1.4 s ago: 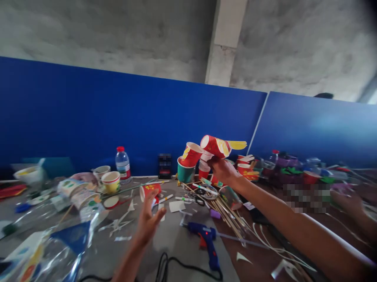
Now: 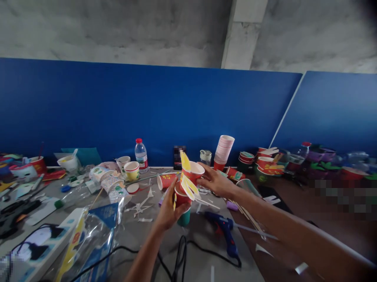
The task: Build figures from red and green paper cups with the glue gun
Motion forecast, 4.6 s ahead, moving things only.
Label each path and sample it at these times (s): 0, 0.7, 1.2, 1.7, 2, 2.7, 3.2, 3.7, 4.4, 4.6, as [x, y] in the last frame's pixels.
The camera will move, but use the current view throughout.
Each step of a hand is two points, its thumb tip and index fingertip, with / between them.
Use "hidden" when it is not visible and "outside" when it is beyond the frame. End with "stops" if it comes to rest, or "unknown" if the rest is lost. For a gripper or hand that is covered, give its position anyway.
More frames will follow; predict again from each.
red paper cup with yellow cut-out strips: [192, 174] [177, 174] [177, 175] [166, 171] [160, 168] [161, 169] [161, 169] [163, 170] [171, 177] [171, 177]
joined red and green cups on a wooden stick: [184, 205] [181, 208] [181, 209] [176, 205] [174, 200] [175, 202] [175, 201] [176, 206] [178, 216] [178, 216]
blue hot glue gun: [224, 224] [224, 224] [224, 224] [224, 224] [224, 224] [225, 223] [236, 205] [227, 200] [214, 193] [217, 191]
left hand: [190, 203]/[177, 177] [180, 197]/[174, 178] [178, 196]/[173, 178] [168, 189]/[167, 177] [163, 185]/[162, 177] [164, 186]/[162, 175] [164, 185]/[162, 175] [161, 187]/[171, 179] [164, 195]/[174, 182] [164, 194]/[174, 183]
right hand: [196, 182]/[193, 164] [178, 176]/[178, 170] [180, 175]/[176, 169] [221, 177]/[218, 167] [245, 217]/[240, 215] [232, 234]/[233, 238] [237, 219]/[238, 217] unknown

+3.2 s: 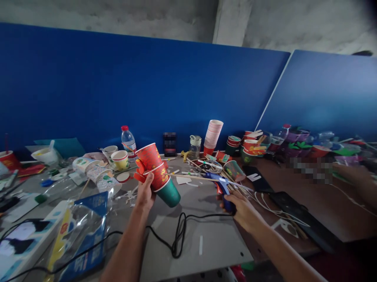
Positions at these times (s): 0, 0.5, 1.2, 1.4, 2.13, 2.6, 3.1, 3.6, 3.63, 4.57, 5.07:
red paper cup with yellow cut-out strips: [149, 156] [151, 157] [159, 163] [160, 163] [162, 161] [168, 165] [179, 170] [183, 170] [184, 170] [192, 166] [193, 167]
joined red and green cups on a wooden stick: [164, 186] [167, 187] [172, 191] [173, 192] [168, 194] [167, 202] [172, 202] [177, 202] [177, 202] [174, 197] [180, 198]
blue hot glue gun: [222, 184] [214, 180] [202, 174] [205, 172] [205, 160] [206, 157] [200, 159] [204, 161] [204, 161] [211, 157] [211, 158]
left hand: [152, 171]/[151, 162] [149, 173]/[160, 166] [153, 181]/[164, 168] [153, 180]/[163, 168] [155, 178]/[168, 173] [156, 179]/[170, 174] [165, 177]/[179, 182] [169, 182]/[176, 179] [169, 182]/[176, 178] [165, 175]/[169, 173] [163, 173]/[165, 171]

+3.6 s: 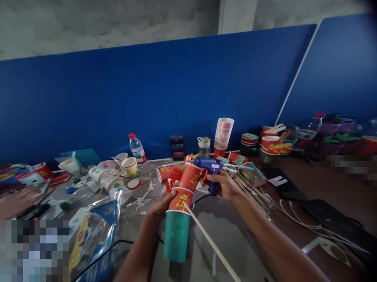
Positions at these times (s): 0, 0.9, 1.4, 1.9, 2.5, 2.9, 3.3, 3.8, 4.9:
red paper cup with yellow cut-out strips: [190, 177] [199, 172] [200, 173] [200, 178] [195, 182] [195, 176] [200, 171] [203, 166] [205, 172]
joined red and green cups on a wooden stick: [178, 219] [177, 212] [182, 214] [182, 214] [182, 214] [183, 216] [181, 205] [160, 181] [161, 187]
blue hot glue gun: [211, 167] [220, 162] [220, 162] [220, 165] [217, 168] [218, 167] [223, 164] [225, 163] [227, 163]
left hand: [175, 191]/[183, 185] [172, 182]/[177, 179] [169, 180]/[173, 178] [169, 182]/[172, 178] [178, 186]/[181, 180] [178, 189]/[177, 184] [166, 184]/[166, 184] [141, 178]/[138, 177] [151, 180]/[152, 175]
right hand: [207, 177]/[203, 174] [214, 169]/[211, 166] [214, 170]/[211, 163] [217, 174]/[214, 172] [215, 179]/[212, 174] [214, 176]/[212, 171] [217, 172]/[215, 168] [219, 168]/[219, 163] [223, 169]/[221, 166]

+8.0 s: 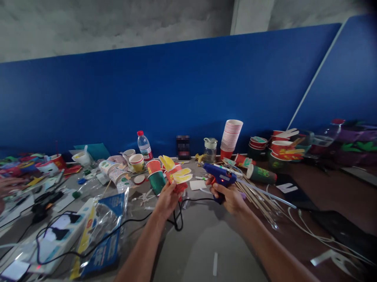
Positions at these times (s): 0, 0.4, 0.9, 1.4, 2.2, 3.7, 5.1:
red paper cup with yellow cut-out strips: [177, 179] [170, 176] [171, 177] [190, 187] [194, 186] [175, 174] [172, 173]
blue hot glue gun: [221, 175] [222, 175] [219, 177] [222, 177] [223, 176] [205, 191] [206, 187]
left hand: [177, 180]/[177, 173] [161, 176]/[175, 174] [163, 177]/[177, 178] [180, 182]/[196, 191] [188, 189]/[198, 194] [173, 180]/[180, 180] [168, 178]/[179, 172]
right hand: [213, 183]/[211, 180] [213, 183]/[212, 180] [212, 185]/[209, 182] [217, 186]/[210, 179] [215, 183]/[213, 182] [200, 201]/[200, 199] [201, 197]/[206, 198]

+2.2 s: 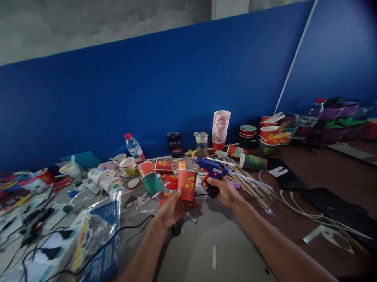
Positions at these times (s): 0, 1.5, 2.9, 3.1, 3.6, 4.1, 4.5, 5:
red paper cup with yellow cut-out strips: [187, 184] [166, 174] stops
blue hot glue gun: [214, 170] [197, 188] [199, 183] [199, 184] [198, 185] [198, 186] [198, 185] [200, 183]
left hand: [181, 188]/[192, 191] [165, 180]/[173, 179] [160, 179]/[170, 172] [161, 179]/[170, 172] [162, 179]/[170, 176] [162, 179]/[169, 180] [162, 180]/[169, 178] [161, 180]/[168, 180]
right hand: [207, 178]/[205, 177] [192, 198]/[194, 196] [194, 194]/[199, 194] [194, 195]/[198, 193] [193, 196]/[200, 198] [193, 198]/[202, 201] [194, 195]/[197, 194] [195, 193]/[200, 194]

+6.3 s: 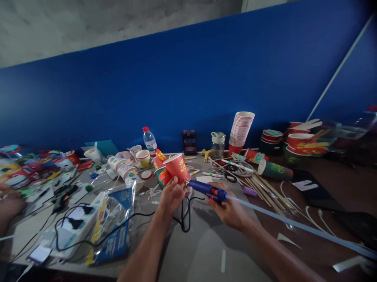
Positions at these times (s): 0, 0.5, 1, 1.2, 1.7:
blue hot glue gun: [210, 190] [213, 186] [214, 184] stops
right hand: [208, 198]/[205, 188] [211, 192]/[208, 185] [209, 192]/[208, 190] [208, 193]/[211, 192] [209, 191]/[214, 195]

